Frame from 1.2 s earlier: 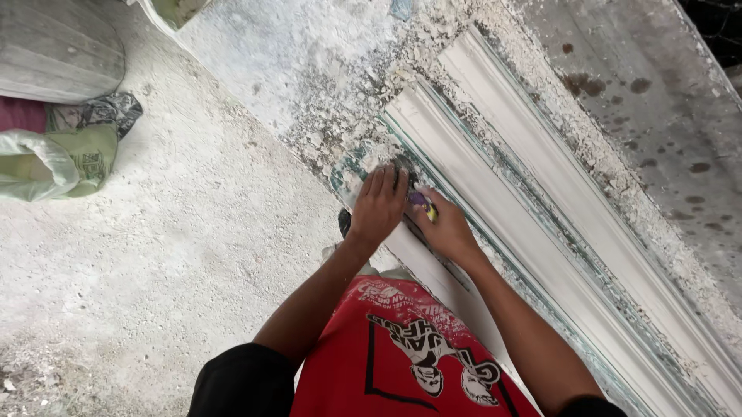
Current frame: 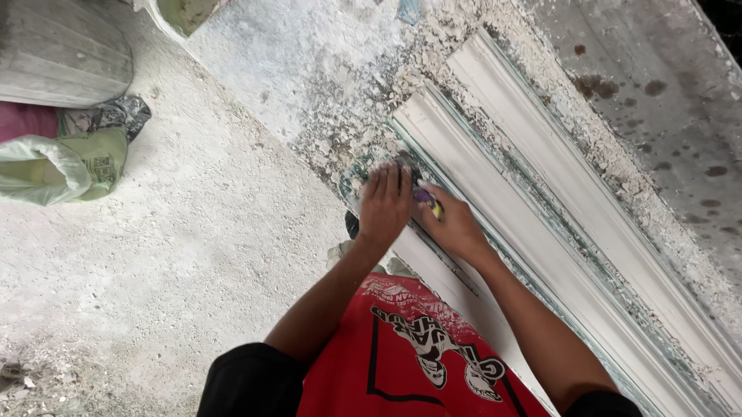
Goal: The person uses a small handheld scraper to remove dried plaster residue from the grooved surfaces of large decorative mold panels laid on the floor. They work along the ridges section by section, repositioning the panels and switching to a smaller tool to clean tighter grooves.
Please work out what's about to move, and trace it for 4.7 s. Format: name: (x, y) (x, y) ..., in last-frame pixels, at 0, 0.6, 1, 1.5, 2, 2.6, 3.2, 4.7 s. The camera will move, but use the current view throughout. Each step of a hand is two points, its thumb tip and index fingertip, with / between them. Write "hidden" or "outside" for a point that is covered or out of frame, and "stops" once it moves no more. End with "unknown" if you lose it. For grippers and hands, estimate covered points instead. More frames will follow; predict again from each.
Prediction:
scraper with purple and yellow handle: (420, 195) (420, 190) (420, 190) (427, 201) (451, 213) (394, 183) (403, 176) (386, 195)
left hand: (412, 192)/(405, 172) (409, 189)/(404, 166) (404, 183)/(400, 159) (415, 192)/(409, 169) (452, 234)/(434, 201) (365, 198)/(391, 184) (401, 179)/(405, 187) (356, 175)/(390, 204)
right hand: (424, 209)/(427, 188) (428, 206)/(430, 184) (421, 199)/(423, 177) (428, 212)/(430, 190) (443, 259)/(452, 244) (475, 350)/(472, 348) (472, 342)/(506, 363) (473, 342)/(505, 364)

